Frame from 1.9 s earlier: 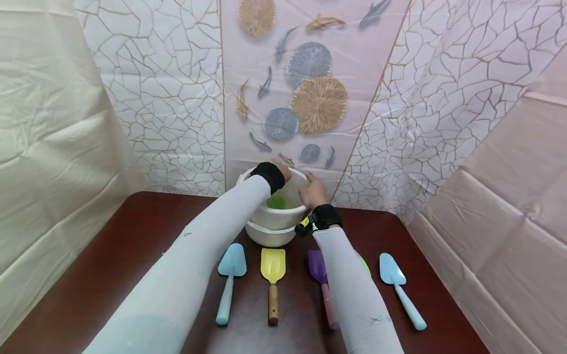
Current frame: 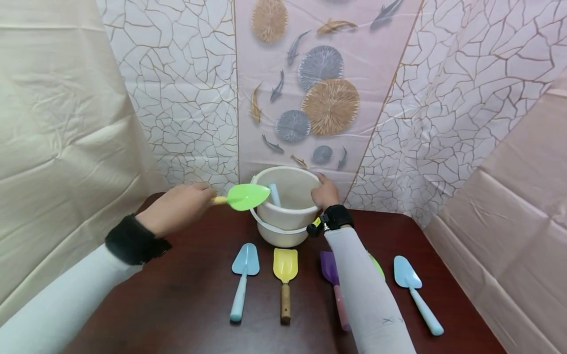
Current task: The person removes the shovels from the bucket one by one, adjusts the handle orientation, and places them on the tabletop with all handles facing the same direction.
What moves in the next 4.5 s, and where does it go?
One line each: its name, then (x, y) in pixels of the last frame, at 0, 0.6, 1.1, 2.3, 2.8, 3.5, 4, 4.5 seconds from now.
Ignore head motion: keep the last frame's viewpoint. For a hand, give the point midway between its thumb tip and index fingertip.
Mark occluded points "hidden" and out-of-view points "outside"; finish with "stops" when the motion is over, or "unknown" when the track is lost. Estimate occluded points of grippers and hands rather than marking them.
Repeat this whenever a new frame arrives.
green trowel with yellow handle: (231, 200) (183, 263) (171, 288) (200, 271) (203, 272) stops
left hand: (219, 204) (175, 272) (163, 296) (209, 279) (214, 280) (219, 267) (249, 236) (285, 196)

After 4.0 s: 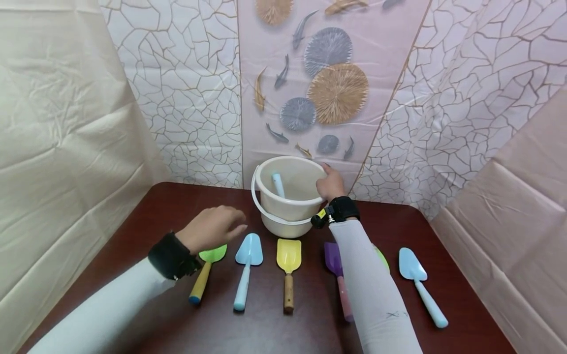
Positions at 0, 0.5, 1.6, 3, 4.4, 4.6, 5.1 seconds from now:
light blue square-bladed shovel: (279, 187) (279, 187) (279, 187) hidden hidden (297, 190) (292, 169)
left hand: (252, 227) (289, 187) (306, 172) unknown

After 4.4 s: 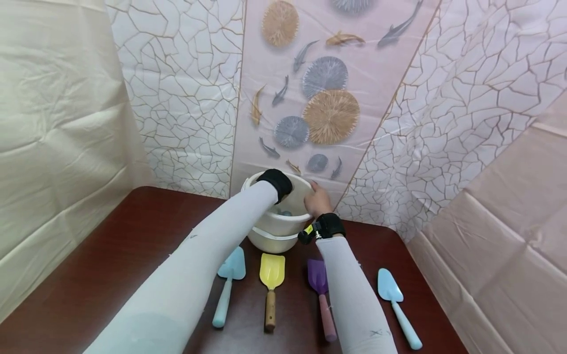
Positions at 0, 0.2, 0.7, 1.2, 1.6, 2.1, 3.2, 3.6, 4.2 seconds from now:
light blue square-bladed shovel: hidden (286, 205) (283, 184) (268, 173) (246, 184) (213, 195) (130, 263) (127, 265) (144, 260)

